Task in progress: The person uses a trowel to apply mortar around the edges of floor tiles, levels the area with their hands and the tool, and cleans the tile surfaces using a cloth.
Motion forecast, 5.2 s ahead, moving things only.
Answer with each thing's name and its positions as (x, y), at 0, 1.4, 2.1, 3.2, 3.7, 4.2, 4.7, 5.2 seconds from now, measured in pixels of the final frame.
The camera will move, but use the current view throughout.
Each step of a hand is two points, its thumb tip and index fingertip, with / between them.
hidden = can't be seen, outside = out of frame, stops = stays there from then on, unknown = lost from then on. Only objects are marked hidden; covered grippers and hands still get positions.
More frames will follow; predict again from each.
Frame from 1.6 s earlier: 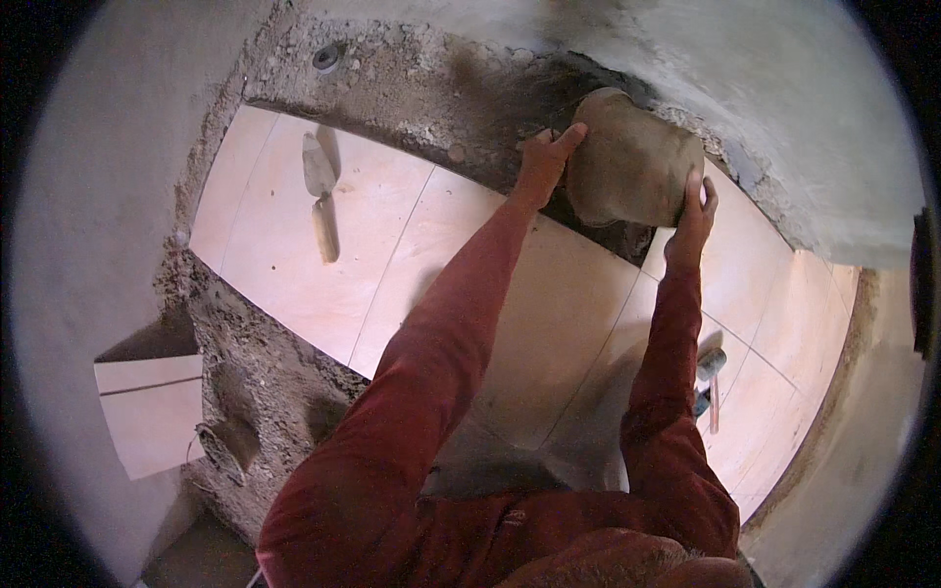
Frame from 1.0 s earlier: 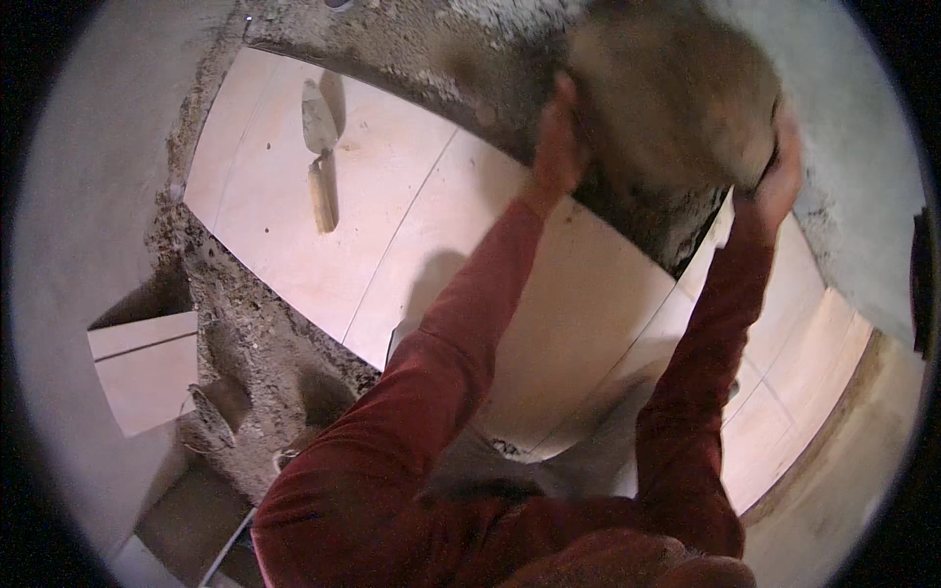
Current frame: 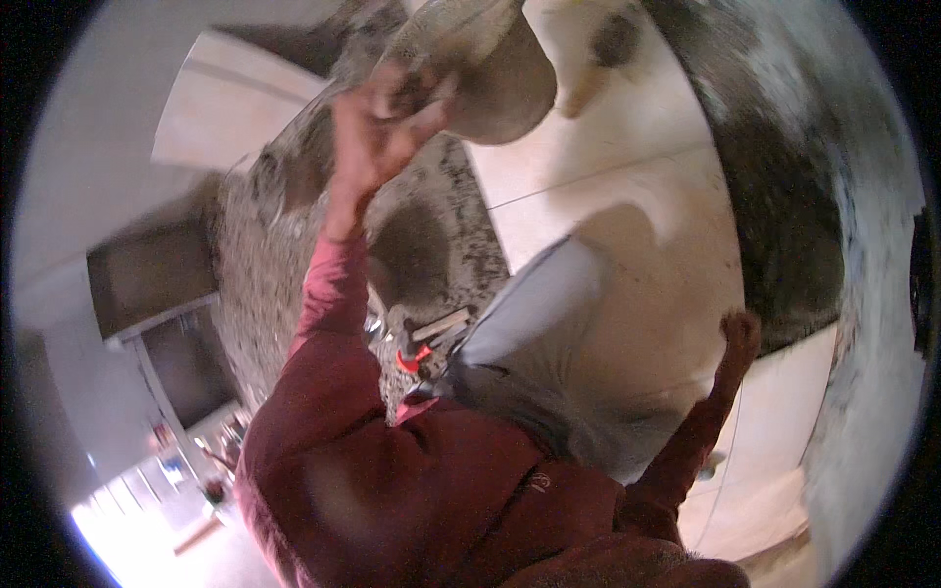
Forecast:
tan plastic bucket: (478, 66) (378, 135) (378, 135) (665, 166) (700, 528) (666, 552) (653, 574) (653, 574)
wooden-handled trowel: (603, 59) (700, 185) (726, 328) (779, 262) (673, 579) (633, 583) (717, 513) (745, 480)
bucket of thick mortar: (290, 179) (290, 179) (318, 215) (333, 209) (344, 223) (335, 199) (329, 183) (343, 197)
left hand: (443, 105)/(420, 91) (262, 194)/(275, 200) (276, 223)/(296, 234) (361, 195)/(360, 189) (493, 230)/(484, 211) (319, 191)/(313, 187) (295, 187)/(296, 175) (316, 207)/(316, 203)
right hand: (736, 309)/(737, 308) (724, 225)/(729, 238) (727, 353)/(728, 356) (673, 245)/(700, 232) (675, 549)/(676, 551) (646, 553)/(649, 557) (689, 513)/(692, 515) (720, 495)/(730, 492)

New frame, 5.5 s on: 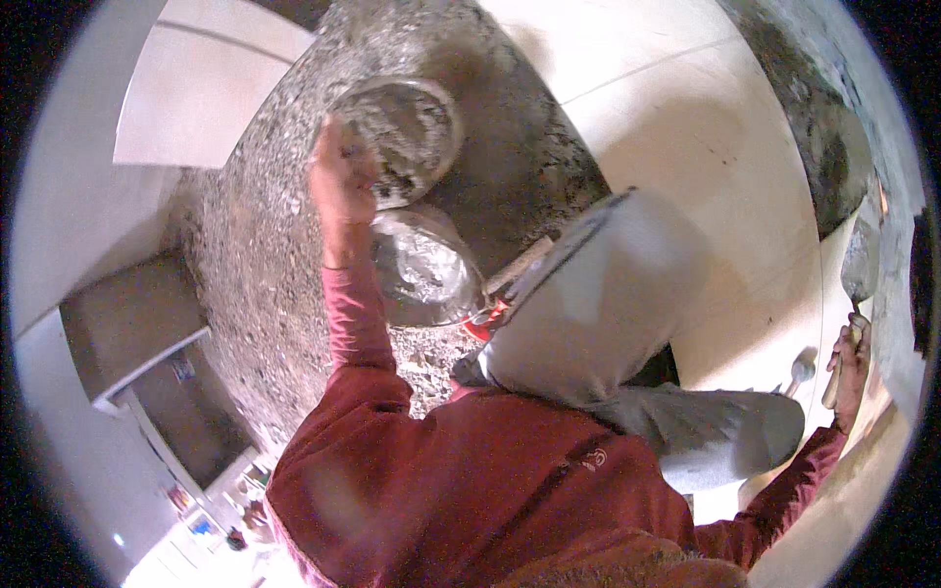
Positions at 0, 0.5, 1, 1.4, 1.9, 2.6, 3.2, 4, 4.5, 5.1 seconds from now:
wooden-handled trowel: (857, 279) (661, 69) (704, 119) (701, 143) (699, 219) (798, 292) (824, 260) (783, 117) (783, 105) (817, 142)
bucket of thick mortar: (390, 143) (359, 195) stops
bucket of wet cement slurry: (423, 268) (423, 268) (405, 275) (374, 336) (353, 374) hidden hidden hidden hidden hidden
left hand: (330, 127)/(343, 146) (282, 208)/(300, 202) (348, 304)/(355, 311) (331, 328)/(324, 318) (355, 200)/(346, 194) (644, 143)/(648, 120) (677, 118)/(657, 86) stops
right hand: (846, 327)/(849, 311) (726, 143)/(721, 121) (745, 177)/(745, 160) (728, 228)/(728, 215) (705, 280)/(711, 269) (783, 349)/(797, 337) (808, 304)/(817, 301) (783, 154)/(791, 147) (780, 136)/(787, 140) (828, 165)/(832, 161)

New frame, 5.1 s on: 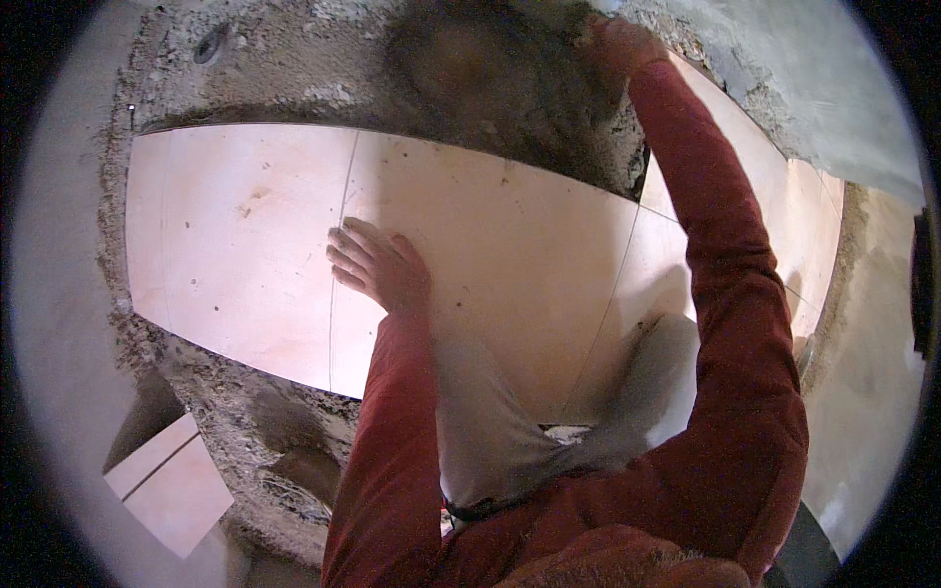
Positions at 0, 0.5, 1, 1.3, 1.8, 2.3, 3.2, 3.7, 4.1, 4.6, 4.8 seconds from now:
wooden-handled trowel: (566, 26) (628, 81) (662, 129) (619, 146) (494, 76) (559, 43) (625, 45) (477, 10) (504, 16) (591, 17) (489, 56)
right hand: (600, 40)/(602, 28) (658, 115)/(648, 88) (685, 176)/(684, 154) (624, 169)/(615, 190) (509, 123)/(514, 112) (583, 77)/(594, 72) (637, 62)/(631, 78) (528, 47)/(517, 28) (561, 45)/(538, 38) (607, 57)/(615, 41) (525, 70)/(534, 50)

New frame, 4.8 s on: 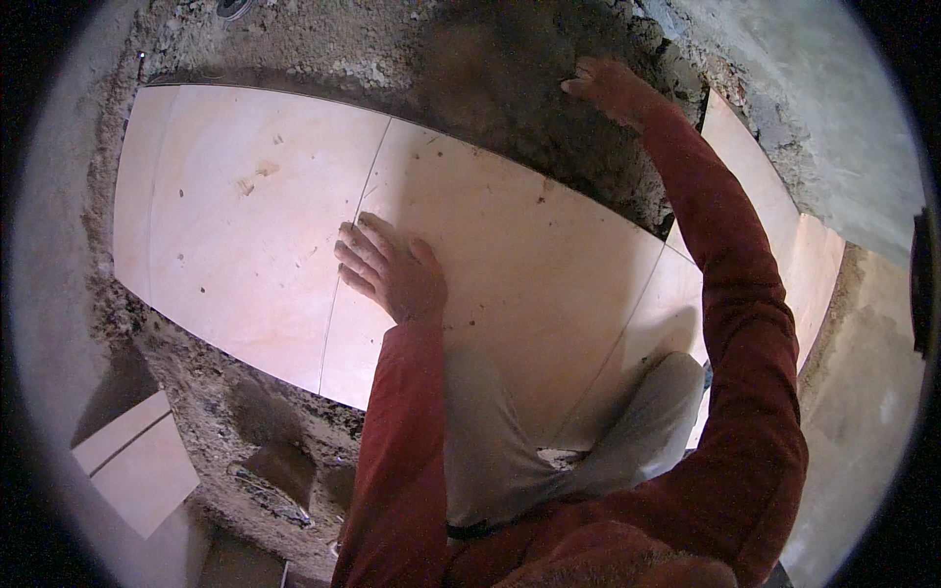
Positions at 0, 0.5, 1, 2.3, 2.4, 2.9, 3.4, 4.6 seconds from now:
wooden-handled trowel: (541, 68) (607, 86) outside (590, 46) (591, 101) (782, 50) (684, 137) (783, 40)
right hand: (578, 91)/(587, 71) (632, 113)/(648, 79) (683, 18)/(669, 15) (597, 85)/(608, 47) (619, 145)/(624, 109) (789, 59)/(775, 49) (705, 179)/(714, 166) (799, 62)/(781, 62)

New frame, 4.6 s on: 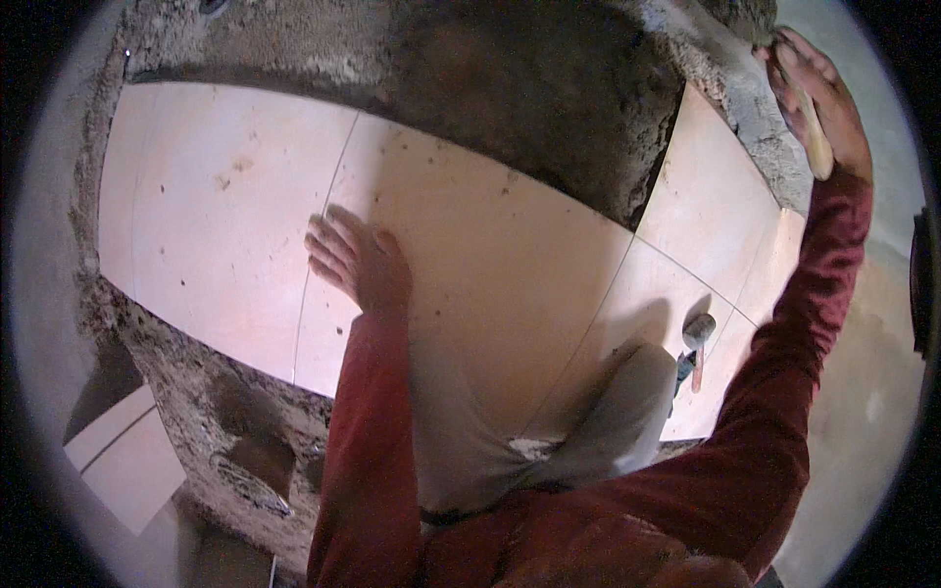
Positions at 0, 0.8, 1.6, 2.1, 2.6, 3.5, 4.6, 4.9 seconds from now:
wooden-handled trowel: (756, 29) (635, 38) (649, 47) outside (618, 14) (543, 103) (634, 54) outside
right hand: (771, 51)/(754, 53) (657, 80)/(668, 66) (670, 99)/(682, 84) (582, 28)/(597, 21) (623, 50)/(644, 44) (574, 124)/(589, 105) (672, 92)/(671, 90) (572, 38)/(586, 16)

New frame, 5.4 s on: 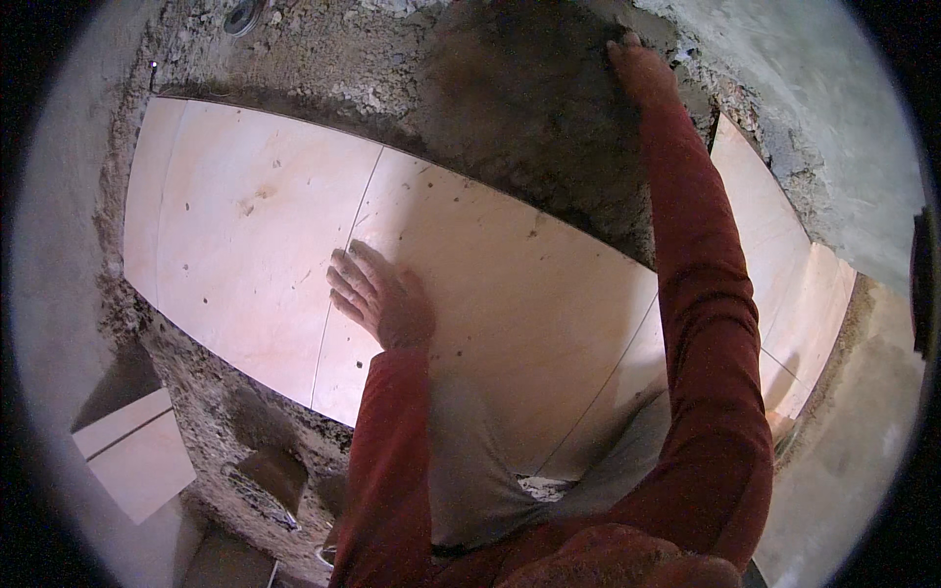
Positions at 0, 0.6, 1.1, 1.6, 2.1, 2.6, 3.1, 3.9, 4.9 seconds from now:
wooden-handled trowel: (603, 18) (722, 100) (700, 109) (495, 103) (561, 159) (661, 249) (649, 215) (663, 264) (669, 234)
right hand: (611, 47)/(630, 46) (729, 149)/(734, 144) (727, 155)/(729, 164) (519, 127)/(532, 151) (557, 171)/(536, 179) (663, 274)/(646, 286) (612, 238)/(610, 240) (698, 308)/(701, 301) (708, 306)/(718, 297)

